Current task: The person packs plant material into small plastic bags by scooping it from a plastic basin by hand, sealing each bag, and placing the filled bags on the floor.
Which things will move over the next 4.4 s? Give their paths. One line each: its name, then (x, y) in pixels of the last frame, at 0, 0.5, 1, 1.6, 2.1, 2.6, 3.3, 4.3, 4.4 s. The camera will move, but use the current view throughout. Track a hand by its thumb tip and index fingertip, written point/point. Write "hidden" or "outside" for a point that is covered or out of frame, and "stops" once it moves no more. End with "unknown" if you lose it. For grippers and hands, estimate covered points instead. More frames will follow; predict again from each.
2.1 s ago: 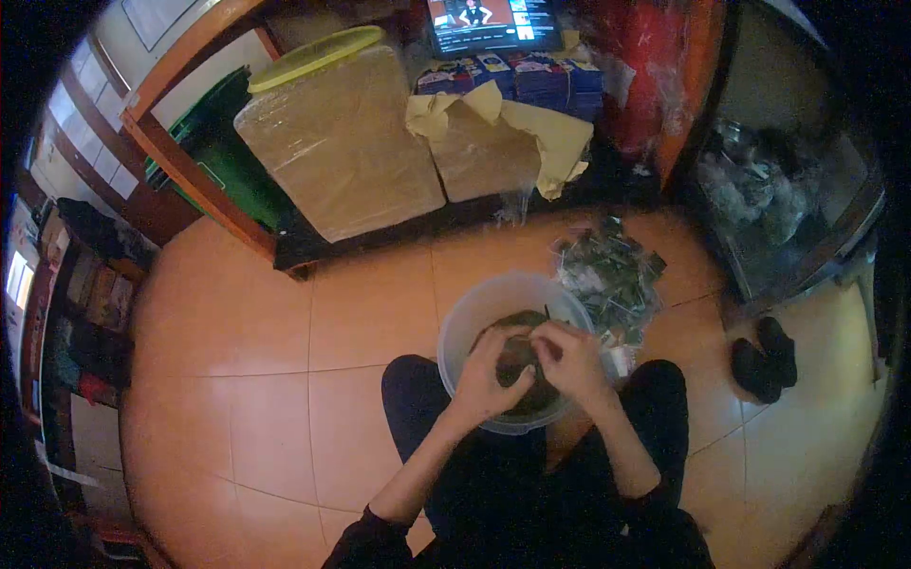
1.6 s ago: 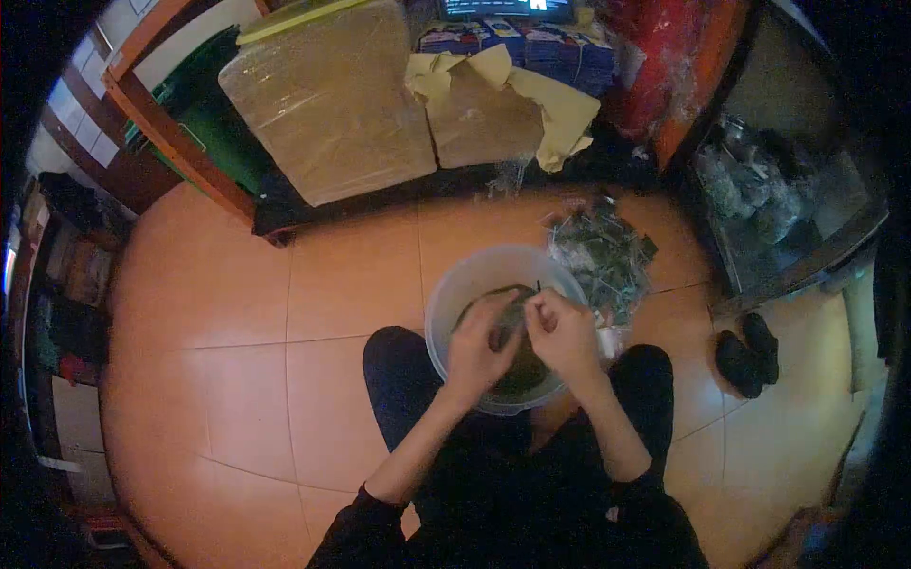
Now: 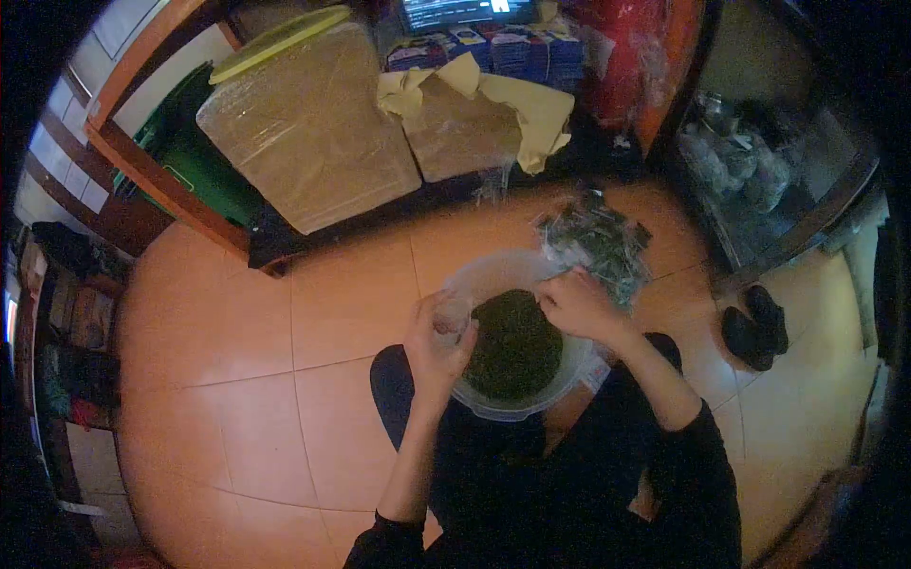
small clear plastic bag: (451, 317) (496, 323) (471, 320) (494, 324) (499, 334) (494, 343) hidden hidden hidden
small black spoon: (537, 296) (510, 299) (535, 299) stops
left hand: (470, 326)/(448, 295) (507, 326)/(493, 289) (491, 330)/(465, 300) (484, 327)/(482, 324) (494, 334)/(491, 329) (485, 339)/(481, 340) (482, 331)/(484, 330) (489, 342)/(490, 339) (491, 343)/(492, 339)
right hand: (544, 300)/(542, 297) (543, 308)/(533, 289) (523, 355)/(517, 336) (526, 316)/(533, 312) (511, 330)/(517, 326) (508, 339)/(517, 335) (598, 323)/(610, 322) (603, 331)/(609, 324) (613, 327)/(619, 319)

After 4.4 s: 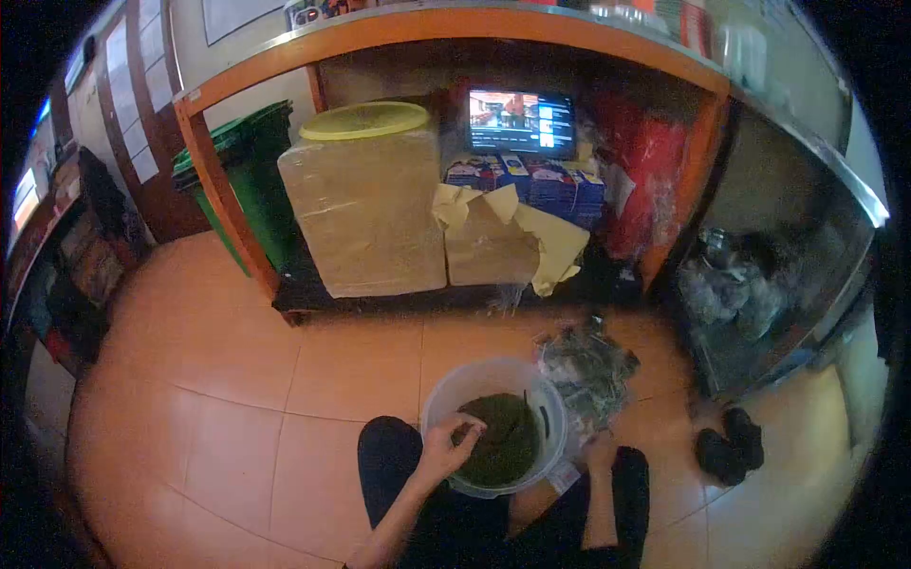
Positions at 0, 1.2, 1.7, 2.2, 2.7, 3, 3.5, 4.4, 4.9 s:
small clear plastic bag: hidden (538, 421) (496, 433) (512, 441) (492, 430) (495, 434) (495, 444) (516, 434) (503, 449)
left hand: (479, 428)/(481, 425) (480, 417)/(478, 419) (505, 427)/(502, 420) (506, 452)/(504, 453) (489, 442)/(483, 445) (490, 442)/(486, 448) (496, 454)/(490, 457) (502, 446)/(498, 447) (500, 456)/(502, 455)
right hand: (589, 438)/(596, 432) (553, 413)/(555, 406) (506, 449)/(508, 447) (511, 456)/(509, 461) (503, 439)/(508, 436) (496, 456)/(501, 448) (496, 464)/(501, 458) (510, 452)/(520, 451) (509, 461)/(516, 457)

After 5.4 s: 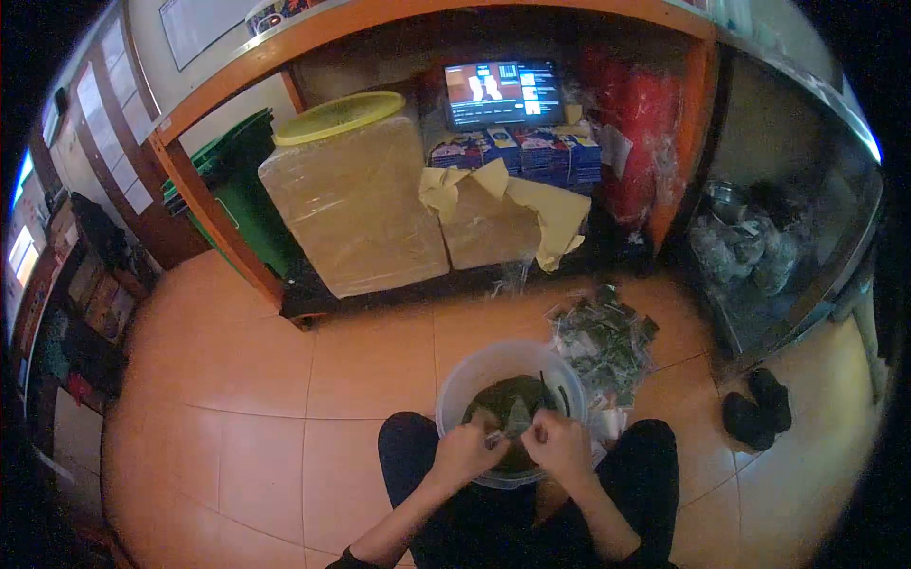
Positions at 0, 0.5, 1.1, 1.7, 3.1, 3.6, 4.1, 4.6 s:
small clear plastic bag: (515, 422) (527, 413) (510, 419) (511, 428) (463, 378) stops
left hand: (507, 439)/(492, 432) (504, 420)/(497, 392) (528, 436)/(519, 395) (524, 439)/(520, 401) (485, 384)/(469, 364) stops
right hand: (531, 431)/(542, 431) (556, 410)/(558, 407) (529, 418)/(534, 413) (530, 431)/(526, 422) (521, 401)/(521, 395) (508, 386)/(506, 383) (536, 413)/(533, 407) (524, 415)/(530, 412)

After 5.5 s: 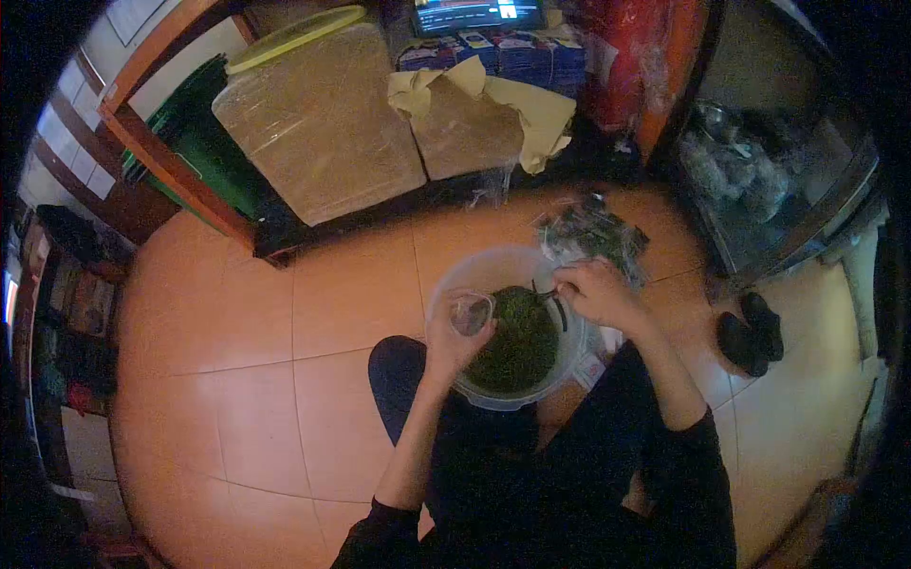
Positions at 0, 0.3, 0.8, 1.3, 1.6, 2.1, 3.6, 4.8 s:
small clear plastic bag: (471, 313) (483, 316) (495, 317) (474, 310) (489, 307) (496, 311) (570, 252) hidden
small black spoon: (542, 296) (551, 285) (530, 276) (540, 292) stops
left hand: (490, 323)/(469, 295) (501, 329)/(480, 302) (514, 326)/(493, 300) (496, 315)/(475, 295) (516, 311)/(495, 297) (481, 308)/(479, 307) (466, 300)/(477, 295) (486, 310)/(477, 309)
right hand: (563, 289)/(558, 286) (573, 281)/(570, 278) (561, 291)/(553, 269) (514, 332)/(517, 325) (507, 311)/(511, 296) (521, 304)/(527, 301) (576, 270)/(588, 267) (513, 344)/(517, 343)

